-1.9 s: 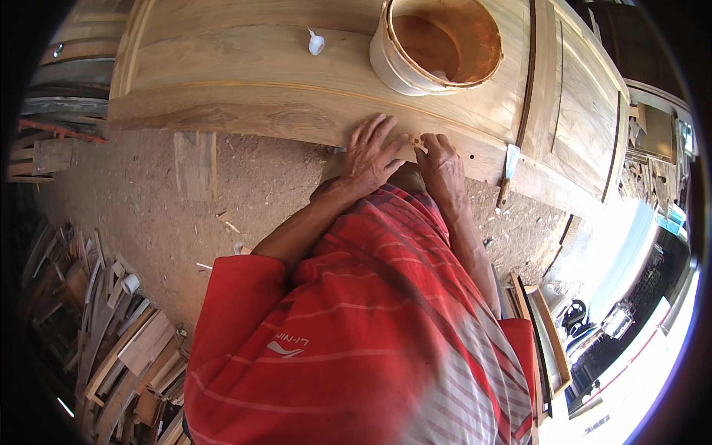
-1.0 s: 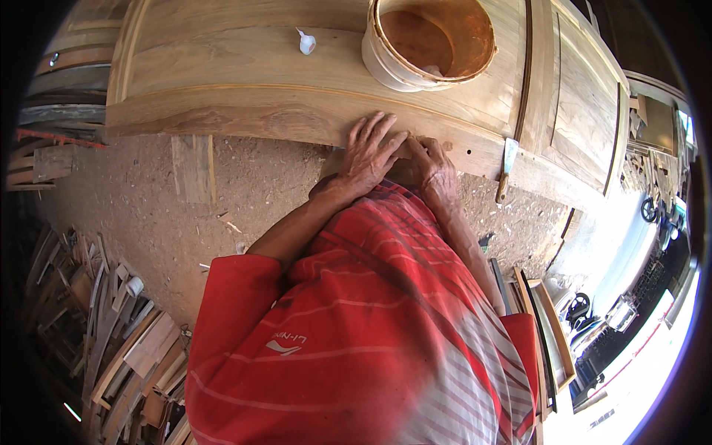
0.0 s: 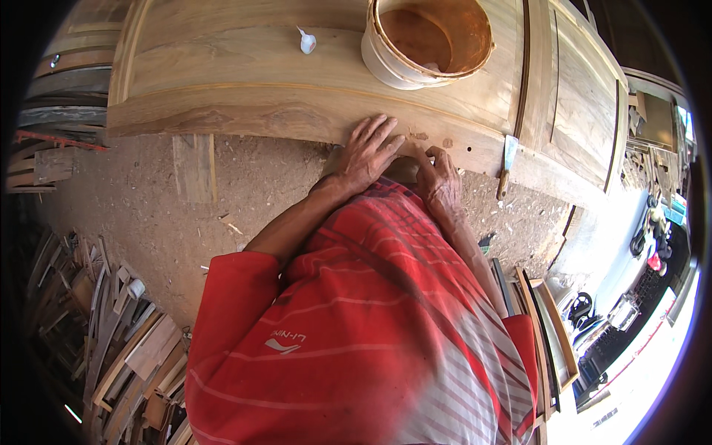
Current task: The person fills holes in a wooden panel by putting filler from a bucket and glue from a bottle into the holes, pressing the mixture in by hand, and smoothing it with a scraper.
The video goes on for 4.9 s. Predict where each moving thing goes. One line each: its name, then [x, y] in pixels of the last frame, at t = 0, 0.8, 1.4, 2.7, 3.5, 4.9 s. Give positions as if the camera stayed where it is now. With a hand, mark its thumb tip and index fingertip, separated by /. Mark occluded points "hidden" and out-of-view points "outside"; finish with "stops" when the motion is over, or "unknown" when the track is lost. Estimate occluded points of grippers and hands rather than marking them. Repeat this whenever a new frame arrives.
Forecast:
left hand: [393, 155]/[403, 137] [397, 156]/[406, 132] [397, 156]/[407, 131] [395, 155]/[403, 132] [395, 155]/[403, 133] [406, 144]/[408, 134]
right hand: [421, 171]/[415, 146] [430, 169]/[421, 142] [421, 168]/[414, 138] [417, 160]/[411, 132] [419, 157]/[412, 134] [410, 47]/[412, 49]

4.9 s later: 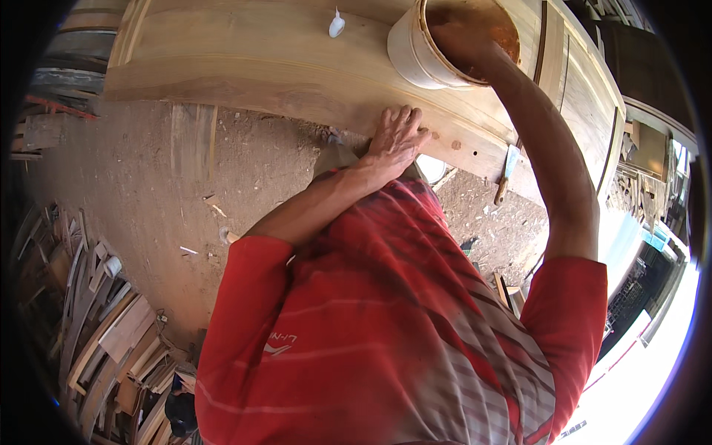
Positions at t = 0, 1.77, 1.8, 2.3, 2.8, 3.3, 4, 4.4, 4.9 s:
metal scraper with wooden handle: [507, 175] [507, 175] [507, 175] [507, 175] [507, 175] [507, 175] [507, 175] [514, 167] [479, 168]
left hand: [418, 141]/[421, 132] [410, 151]/[421, 121] [411, 151]/[421, 121] [410, 150]/[418, 126] [408, 150]/[418, 127] [406, 151]/[418, 129] [406, 151]/[417, 126] [402, 150]/[416, 125] [395, 149]/[414, 115]
right hand: [437, 49]/[438, 51] [430, 135]/[428, 131] [430, 136]/[428, 131] [432, 150]/[428, 136] [432, 155]/[423, 136] [431, 154]/[423, 131] [421, 159]/[422, 128] [497, 165]/[512, 153] [475, 190]/[483, 172]

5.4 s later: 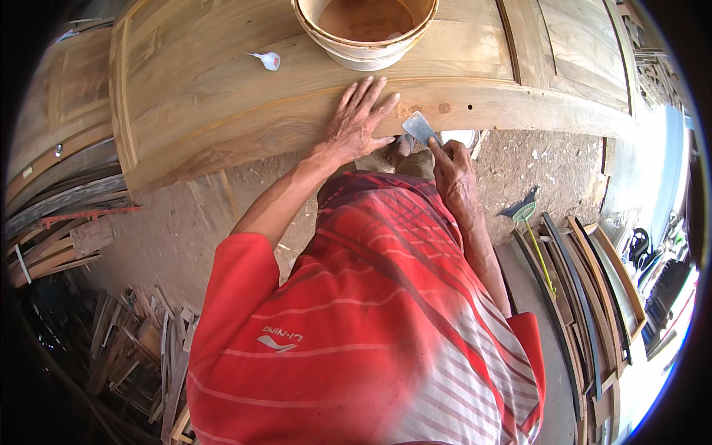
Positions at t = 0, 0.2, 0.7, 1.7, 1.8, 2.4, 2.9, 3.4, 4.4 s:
metal scraper with wooden handle: [426, 136] [422, 131] [418, 132] [487, 139] [493, 138] [481, 125] [484, 145] [513, 118] [509, 103]
left hand: [389, 140]/[400, 96] [391, 140]/[401, 97] [392, 140]/[403, 97] [392, 137]/[393, 88] [391, 136]/[391, 88] [389, 137]/[390, 89] [383, 135]/[388, 89] [391, 137]/[388, 87] [384, 149]/[381, 93]
right hand: [439, 164]/[431, 141] [435, 163]/[427, 138] [430, 163]/[422, 140] [482, 158]/[494, 144] [488, 156]/[500, 143] [481, 152]/[490, 136] [475, 163]/[486, 154] [510, 137]/[519, 125] [512, 123]/[519, 110]

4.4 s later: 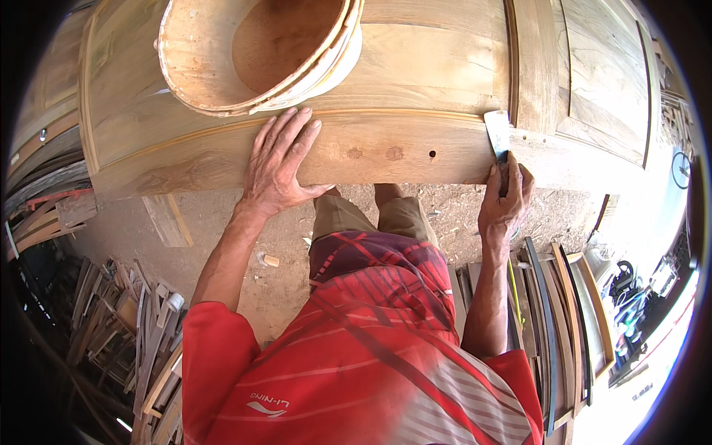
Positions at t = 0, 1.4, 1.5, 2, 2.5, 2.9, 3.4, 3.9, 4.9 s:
small white glue bottle with nozzle: hidden [194, 82] [188, 84] [317, 208] [390, 206] [392, 202] [389, 197] stops
left hand: [326, 184]/[320, 121] [202, 77]/[184, 75] [194, 78]/[193, 75] [323, 215]/[321, 196] [256, 142]/[244, 122] [231, 124]/[222, 113] stops
right hand: [497, 170]/[511, 154] [501, 200]/[524, 186] [466, 206]/[485, 188] [325, 224]/[328, 195] [381, 219]/[397, 205] [387, 206]/[396, 199] [380, 195]/[392, 187] stops

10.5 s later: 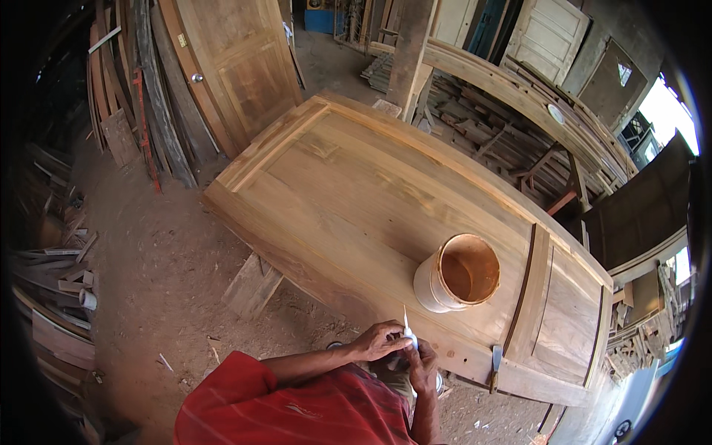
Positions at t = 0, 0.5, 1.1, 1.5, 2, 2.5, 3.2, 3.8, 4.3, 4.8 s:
small white glue bottle with nozzle: [409, 337] [384, 267] [387, 268] [389, 267] [382, 265] [382, 265] [382, 265] [382, 265] [382, 265] hidden
left hand: [409, 341]/[410, 335] [388, 271]/[385, 264] [391, 272]/[386, 263] [394, 274]/[383, 258] [392, 282]/[372, 249] [387, 284]/[366, 254] [371, 273]/[346, 251] [368, 274]/[343, 257] stops
right hand: [410, 345]/[407, 342] [455, 271]/[459, 266] [460, 269]/[459, 272] [465, 276]/[465, 269] [495, 266]/[496, 267] [509, 324]/[507, 327] [497, 357]/[494, 359] [467, 358]/[467, 355] stops

